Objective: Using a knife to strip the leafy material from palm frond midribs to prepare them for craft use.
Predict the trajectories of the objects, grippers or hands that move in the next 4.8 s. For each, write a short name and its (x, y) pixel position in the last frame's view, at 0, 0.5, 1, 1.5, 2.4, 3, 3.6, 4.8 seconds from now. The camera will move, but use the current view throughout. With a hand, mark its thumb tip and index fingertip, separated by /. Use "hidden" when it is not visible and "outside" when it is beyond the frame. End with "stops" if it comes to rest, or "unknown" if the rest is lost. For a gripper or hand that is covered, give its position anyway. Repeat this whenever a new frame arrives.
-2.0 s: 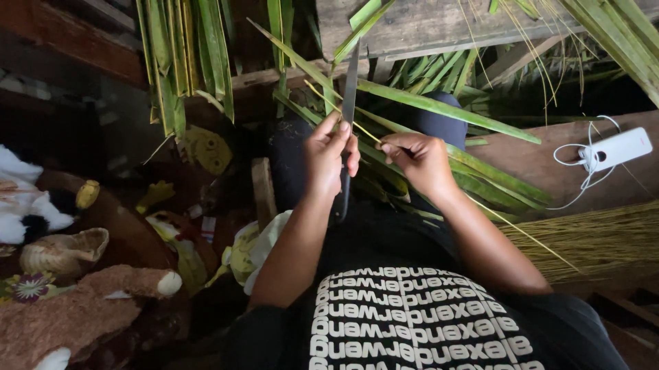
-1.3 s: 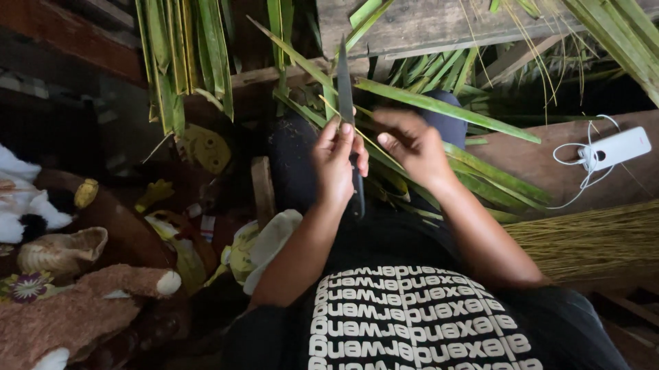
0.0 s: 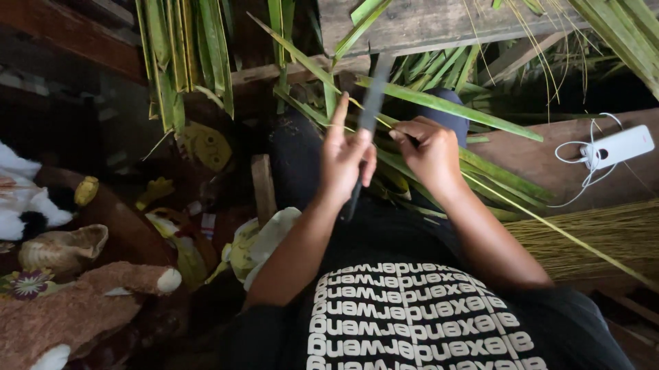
black-handled knife: (364, 132) (336, 116) (385, 143) (361, 132) (323, 117) (313, 106) (342, 125) (387, 144)
thin yellow palm midrib: (479, 183) (424, 158) (428, 158) (439, 167) (448, 175) (435, 155) (395, 133) (379, 123)
left hand: (366, 132)/(343, 96) (335, 120)/(333, 99) (383, 147)/(382, 118) (358, 132)/(355, 109) (320, 113)/(313, 90) (309, 105)/(298, 86) (340, 123)/(324, 90) (384, 149)/(379, 118)
right hand: (397, 136)/(393, 133) (391, 141)/(388, 140) (401, 141)/(394, 137) (395, 141)/(388, 137) (395, 147)/(389, 146) (410, 141)/(406, 138) (416, 151)/(412, 148) (397, 143)/(390, 140)

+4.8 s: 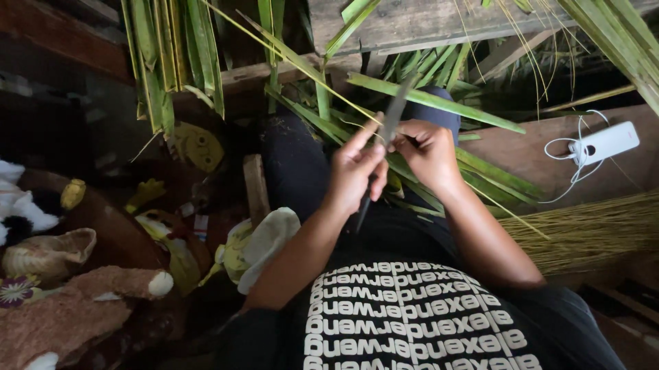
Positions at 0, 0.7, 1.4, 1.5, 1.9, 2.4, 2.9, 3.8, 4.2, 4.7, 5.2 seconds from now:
black-handled knife: (384, 142) (366, 134) (384, 144) (367, 134) (366, 131) (344, 128) (361, 126) (370, 128) (362, 125) (332, 106) (357, 95)
thin yellow palm midrib: (376, 120) (376, 120) (402, 132) (402, 136) (385, 129) (401, 137) (366, 121) (369, 114) (369, 115) (367, 110) (376, 106)
left hand: (381, 147)/(376, 115) (367, 139)/(356, 107) (384, 148)/(376, 114) (364, 137)/(358, 107) (363, 136)/(365, 115) (339, 121)/(342, 107) (358, 132)/(361, 113) (368, 128)/(370, 104) (359, 123)/(361, 100) (329, 106)/(327, 85) (358, 99)/(359, 84)
right hand: (394, 141)/(387, 137) (395, 138)/(390, 133) (398, 136)/(392, 134) (395, 138)/(391, 136) (393, 138)/(386, 136) (396, 140)/(390, 138) (392, 141)/(388, 134) (397, 136)/(393, 137) (396, 136)/(392, 139) (399, 132)/(396, 135) (397, 129)/(394, 122)

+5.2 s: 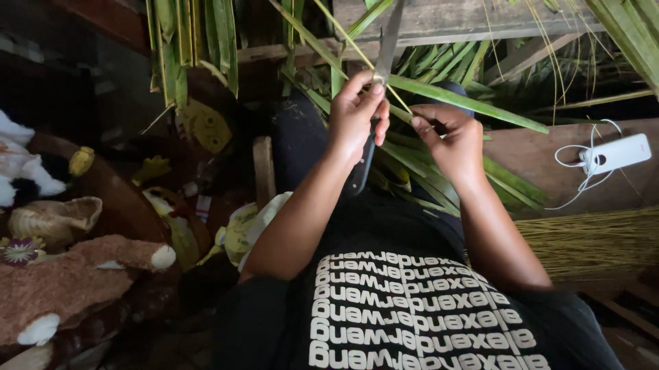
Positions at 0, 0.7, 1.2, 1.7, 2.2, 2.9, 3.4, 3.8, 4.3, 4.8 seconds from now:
black-handled knife: (378, 84) (381, 67) (399, 55) (383, 81) (378, 100) (345, 98) (367, 112) (350, 103) (323, 103) (375, 114)
thin yellow palm midrib: (396, 97) (405, 90) (423, 83) (411, 93) (405, 104) (407, 113) (400, 113) (400, 111) (410, 116) (392, 107)
left hand: (378, 88)/(381, 73) (384, 67)/(380, 48) (408, 49)/(410, 31) (384, 84)/(385, 54) (379, 100)/(376, 70) (344, 103)/(338, 79) (365, 115)/(360, 87) (350, 106)/(340, 79) (319, 100)/(307, 82) (373, 119)/(368, 92)
right hand: (415, 121)/(414, 113) (422, 120)/(420, 95) (433, 105)/(425, 100) (424, 117)/(418, 108) (412, 120)/(409, 117) (418, 127)/(416, 126) (418, 126)/(416, 123) (420, 127)/(418, 124) (430, 128)/(428, 126) (419, 127)/(416, 125)

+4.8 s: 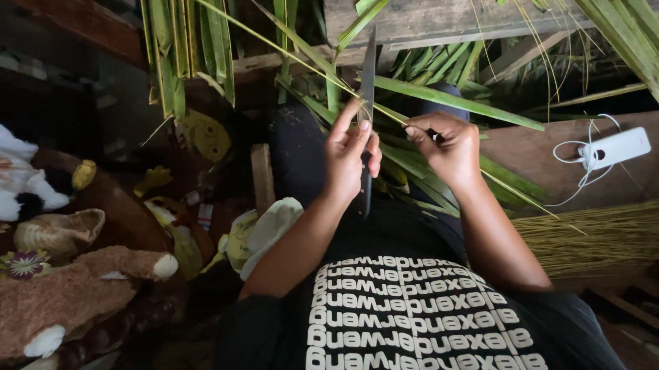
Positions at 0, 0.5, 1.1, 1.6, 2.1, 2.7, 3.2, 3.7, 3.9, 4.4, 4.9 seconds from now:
black-handled knife: (367, 119) (349, 114) (396, 138) (370, 125) (381, 132) (388, 137) (386, 137) (306, 119) (313, 118) (409, 147) (386, 126)
thin yellow palm midrib: (383, 111) (336, 98) (344, 95) (352, 100) (331, 93) (325, 97) (322, 94) (348, 100) (391, 74) (498, 49) (417, 117)
left hand: (364, 124)/(359, 98) (347, 119)/(342, 94) (396, 144)/(393, 113) (368, 130)/(364, 106) (381, 137)/(375, 107) (387, 142)/(385, 114) (385, 139)/(382, 111) (295, 118)/(297, 114) (308, 115)/(314, 114) (402, 161)/(409, 133) (385, 134)/(385, 102)
right hand: (411, 129)/(408, 128) (413, 138)/(410, 133) (409, 133)/(407, 135) (409, 133)/(405, 132) (406, 129)/(404, 127) (405, 130)/(402, 129) (405, 132)/(402, 131) (419, 129)/(419, 128) (431, 121)/(433, 120) (463, 74)/(465, 71) (411, 117)/(408, 119)

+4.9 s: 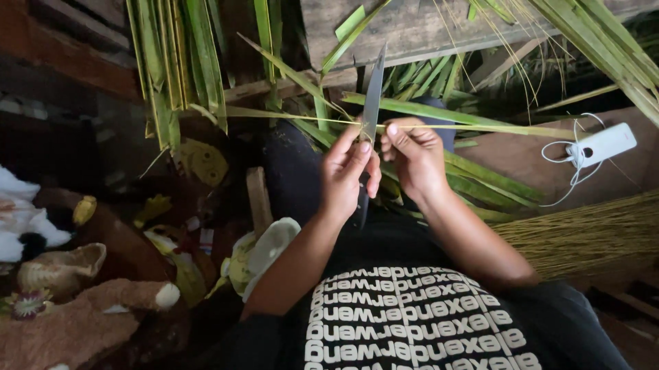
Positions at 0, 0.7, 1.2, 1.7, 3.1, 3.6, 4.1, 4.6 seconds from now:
black-handled knife: (368, 138) (339, 104) (365, 111) (367, 105) (335, 102) (359, 119) (361, 115) (337, 112)
thin yellow palm midrib: (396, 126) (323, 84) (319, 47) (356, 77) (350, 97) (346, 86) (359, 88) (367, 101)
left hand: (367, 145)/(364, 115) (337, 109)/(335, 87) (362, 112)/(358, 75) (366, 110)/(360, 71) (333, 106)/(329, 78) (359, 118)/(350, 81) (359, 118)/(354, 86) (334, 101)/(331, 79)
right hand: (392, 127)/(390, 129) (382, 118)/(381, 102) (373, 98)/(372, 99) (379, 101)/(373, 101) (375, 119)/(368, 115) (371, 114)/(367, 108) (377, 108)/(374, 106) (377, 112)/(373, 110)

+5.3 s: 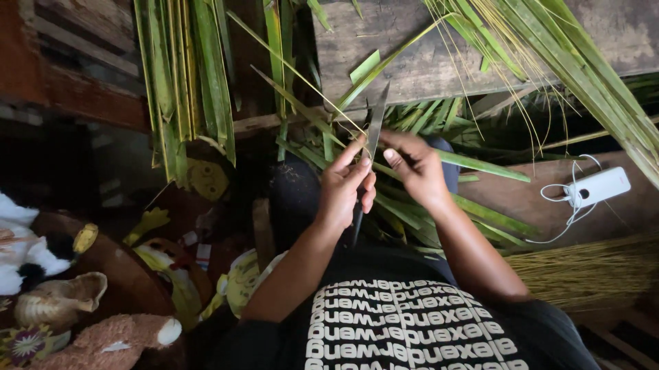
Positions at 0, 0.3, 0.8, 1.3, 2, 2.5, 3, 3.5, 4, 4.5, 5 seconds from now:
black-handled knife: (368, 160) (378, 166) (369, 165) (342, 150) (341, 148) (312, 145) (319, 137) (342, 146) (343, 152) (316, 150) (290, 134)
thin yellow palm midrib: (376, 142) (382, 144) (392, 160) (416, 177) (419, 174) (415, 167) (366, 152) (378, 154) (380, 160) (385, 157) (357, 148)
left hand: (367, 162)/(362, 136) (378, 168)/(371, 138) (368, 166)/(364, 141) (337, 150)/(334, 129) (340, 151)/(333, 129) (307, 145)/(292, 121) (318, 143)/(317, 126) (339, 152)/(338, 129) (341, 155)/(343, 137) (309, 148)/(299, 127) (285, 137)/(277, 119)
right hand: (383, 151)/(378, 136) (385, 154)/(384, 151) (383, 158)/(380, 156) (389, 160)/(384, 158) (388, 159)/(386, 158) (393, 154)/(390, 152) (389, 165)/(388, 159) (385, 160)/(386, 159) (385, 162)/(385, 164) (390, 158)/(387, 161) (402, 168)/(399, 163)

